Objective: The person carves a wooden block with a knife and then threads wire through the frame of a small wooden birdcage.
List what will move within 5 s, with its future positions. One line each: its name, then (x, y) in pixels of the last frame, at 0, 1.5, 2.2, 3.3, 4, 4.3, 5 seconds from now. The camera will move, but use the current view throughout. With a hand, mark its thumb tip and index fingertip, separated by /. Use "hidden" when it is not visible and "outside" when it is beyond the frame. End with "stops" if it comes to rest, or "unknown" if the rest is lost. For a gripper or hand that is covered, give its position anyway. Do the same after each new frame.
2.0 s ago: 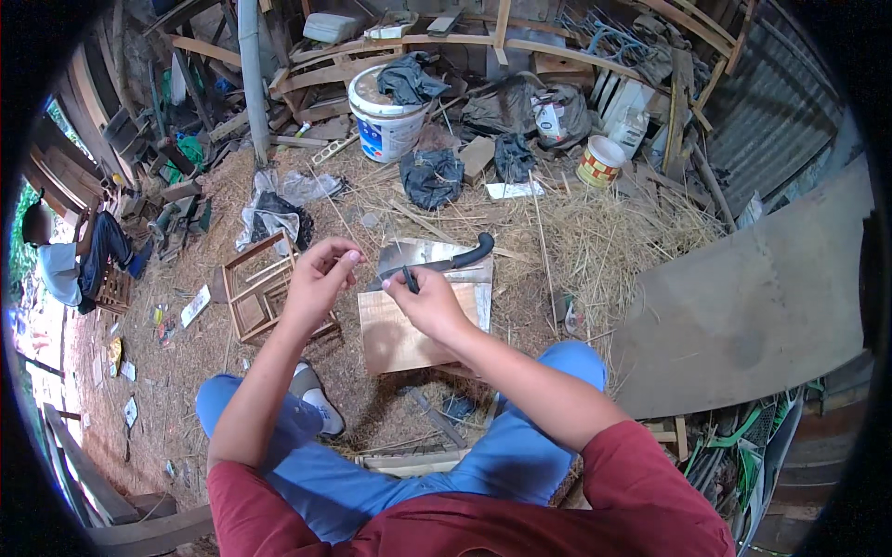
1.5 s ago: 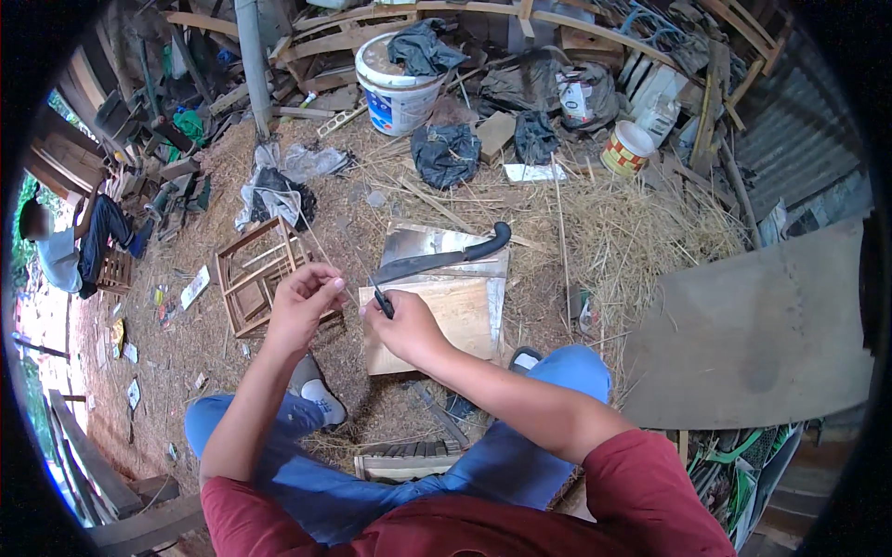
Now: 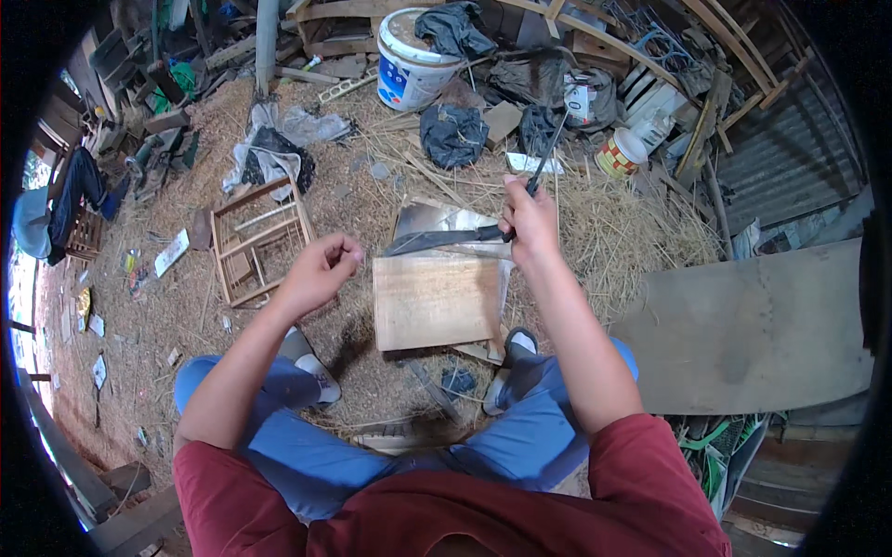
small black-handled knife: (539, 170) (465, 323) (484, 336) (448, 341) (416, 340) (474, 337) (473, 333)
thin bamboo stick: (404, 252) (433, 328) (442, 323) (438, 323) (437, 322) (438, 322) (429, 323)
left hand: (361, 257)/(360, 260) (382, 320)/(376, 325) (387, 324)/(383, 324) (388, 323)/(390, 318) (390, 322)/(393, 317) (391, 321)/(386, 317) (379, 324)/(373, 320)
right hand: (508, 178)/(515, 187) (467, 328)/(464, 332) (479, 340)/(475, 347) (450, 346)/(450, 354) (414, 350)/(414, 354) (468, 340)/(466, 347) (473, 337)/(470, 345)

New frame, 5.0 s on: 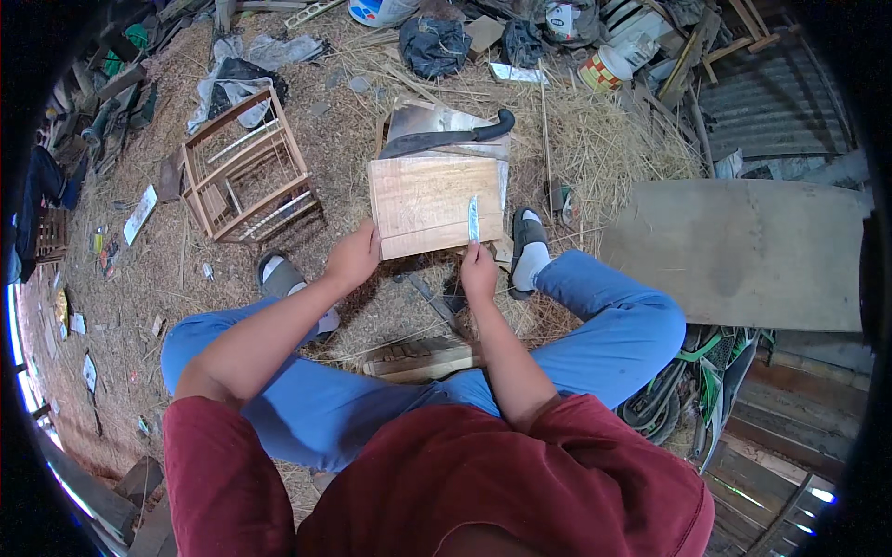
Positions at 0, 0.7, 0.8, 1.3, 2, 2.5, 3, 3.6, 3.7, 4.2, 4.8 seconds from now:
small black-handled knife: (474, 238) (469, 238) (475, 238) (432, 251) (446, 246) (456, 240) (437, 247) (423, 249) (402, 255) (438, 245) (421, 252)
right hand: (475, 241)/(470, 251) (464, 244)/(463, 254) (467, 244)/(465, 254) (438, 254)/(440, 264) (449, 248)/(448, 261) (446, 248)/(445, 258) (438, 249)/(437, 259) (421, 257)/(421, 265) (409, 261)/(410, 268) (439, 252)/(437, 260) (425, 259)/(428, 265)

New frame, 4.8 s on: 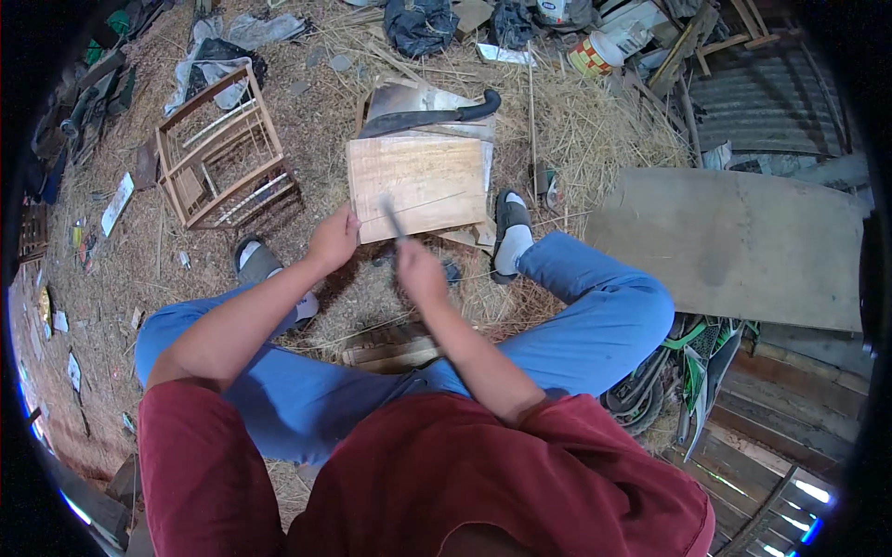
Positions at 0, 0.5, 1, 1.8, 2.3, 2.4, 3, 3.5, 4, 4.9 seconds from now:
small black-handled knife: (400, 235) (395, 237) (444, 221) (460, 221) (394, 237) (390, 238) (414, 226) (426, 227) (399, 229) (384, 238)
right hand: (404, 243)/(406, 249) (413, 241)/(412, 248) (437, 228)/(435, 241) (451, 226)/(451, 236) (405, 246)/(409, 255) (398, 249)/(404, 259) (413, 237)/(421, 250) (424, 235)/(427, 248) (399, 240)/(406, 258) (391, 244)/(401, 260)

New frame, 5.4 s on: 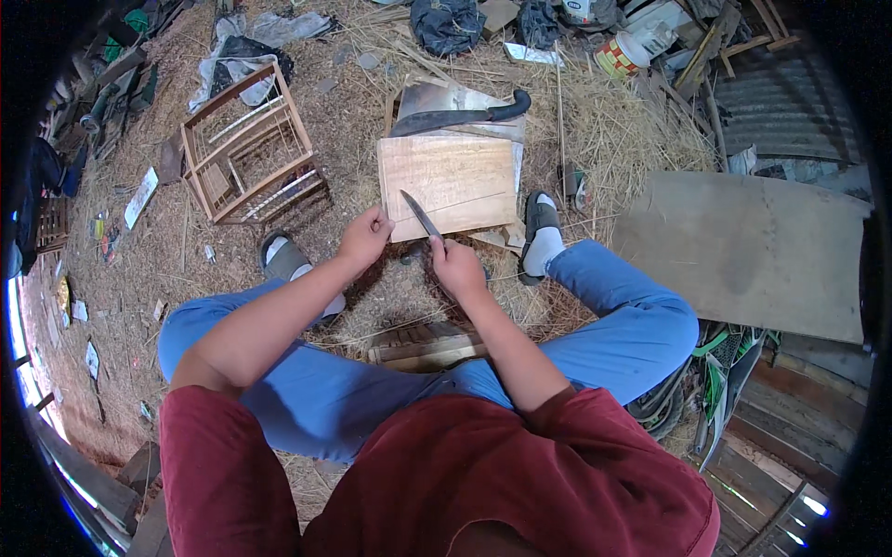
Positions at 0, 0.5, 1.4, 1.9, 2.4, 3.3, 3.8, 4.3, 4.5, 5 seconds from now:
small black-handled knife: (429, 228) (418, 234) (434, 228) (419, 234) (446, 227) (436, 226) (459, 220) (419, 227) (458, 214) (482, 214)
right hand: (431, 238)/(439, 255) (428, 239)/(435, 256) (431, 238)/(437, 257) (435, 236)/(436, 252) (439, 237)/(442, 254) (448, 233)/(450, 250) (458, 226)/(454, 245) (442, 231)/(443, 250) (457, 223)/(454, 243) (479, 221)/(470, 239)

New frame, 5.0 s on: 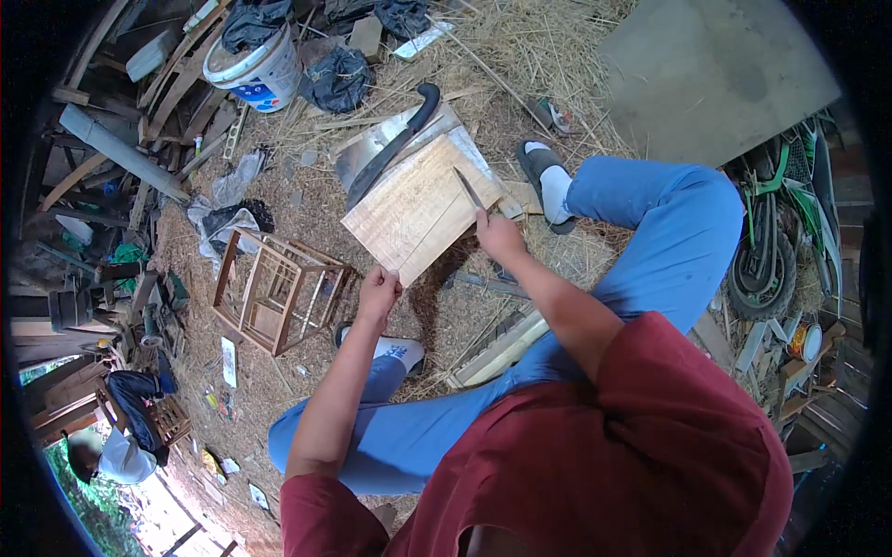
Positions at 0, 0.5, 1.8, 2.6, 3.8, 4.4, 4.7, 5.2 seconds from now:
small black-handled knife: (478, 205) (494, 201) (423, 212) stops
thin bamboo stick: (431, 230) (441, 223) (255, 232) (259, 183) (246, 179) (188, 232) (189, 236) (204, 227)
left hand: (394, 270)/(392, 282) (391, 270)/(389, 280) (246, 267)/(245, 266) (233, 205)/(225, 190) (211, 204)/(202, 184) (134, 299)/(133, 286) (136, 302)/(133, 290) (140, 294)/(131, 288)
right hand: (472, 217)/(481, 234) (477, 214)/(485, 232) (319, 182)/(280, 145) (293, 166)/(296, 169) (300, 167)/(306, 163) (312, 140)/(316, 137) (307, 137)/(318, 128) (313, 156)/(326, 145)

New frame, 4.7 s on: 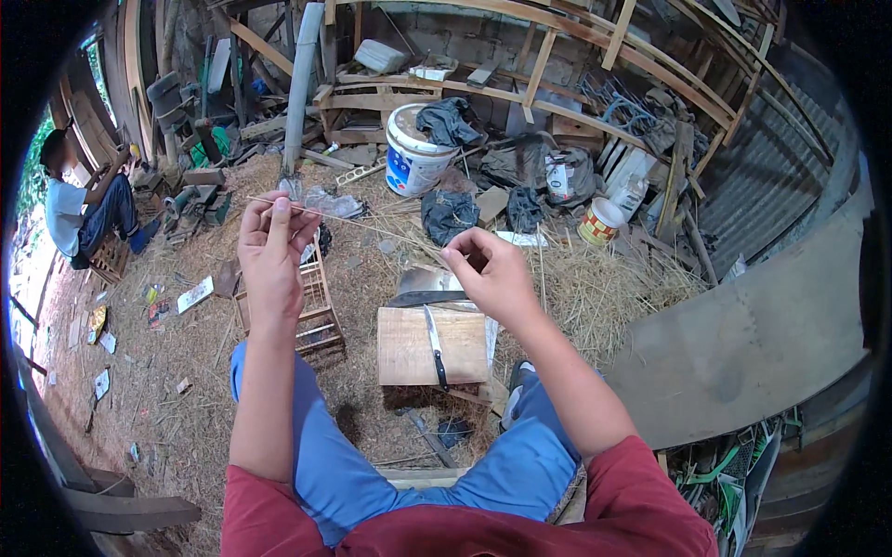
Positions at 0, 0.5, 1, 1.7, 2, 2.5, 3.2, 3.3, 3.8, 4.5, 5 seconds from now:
thin bamboo stick: (348, 223) (359, 230) (357, 278) (323, 315) (298, 317) (301, 271) (489, 145) (517, 144) (565, 193) (567, 215) (567, 290)
small wooden birdcage frame: (295, 299) (295, 299) (295, 299) (290, 298) (294, 297) (283, 310) (372, 273) (398, 275) (465, 275) (471, 292) (478, 305)
left hand: (281, 203)/(285, 195) (291, 205)/(288, 193) (317, 242)/(322, 234) (264, 317)/(260, 322) (275, 325)/(272, 323) (256, 295)/(253, 293) (288, 240)/(291, 216) (311, 234)/(311, 208) (410, 252)/(403, 207) (417, 275)/(413, 266) (415, 334)/(424, 330)
right hand: (447, 253)/(452, 254) (437, 264)/(445, 265) (399, 314)/(403, 312) (350, 339)/(356, 340) (328, 322)/(335, 319) (314, 303)/(319, 303) (445, 233)/(449, 230) (473, 231)/(475, 227) (532, 257)/(534, 261) (543, 271)/(544, 276) (571, 322)/(571, 322)

